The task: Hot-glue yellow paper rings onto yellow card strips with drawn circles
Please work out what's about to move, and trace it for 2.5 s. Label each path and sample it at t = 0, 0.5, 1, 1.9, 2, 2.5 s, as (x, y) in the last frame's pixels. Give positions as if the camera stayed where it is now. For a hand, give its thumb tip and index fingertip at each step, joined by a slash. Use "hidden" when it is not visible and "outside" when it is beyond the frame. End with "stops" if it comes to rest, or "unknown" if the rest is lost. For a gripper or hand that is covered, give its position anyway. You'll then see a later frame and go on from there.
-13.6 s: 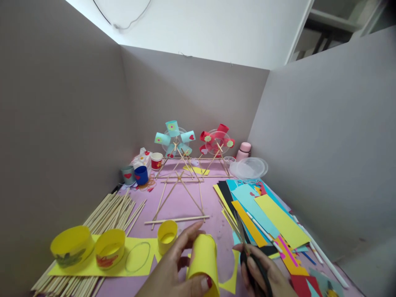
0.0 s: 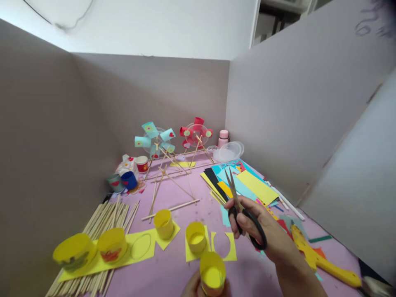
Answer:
black-handled scissors: (240, 211) (235, 216) (222, 250) (209, 240) (209, 240) (232, 209)
right hand: (235, 215)/(228, 212) (237, 226)/(222, 223) (214, 279)/(199, 239) (231, 238)/(203, 229) (226, 233)/(202, 230) (236, 219)/(228, 203)

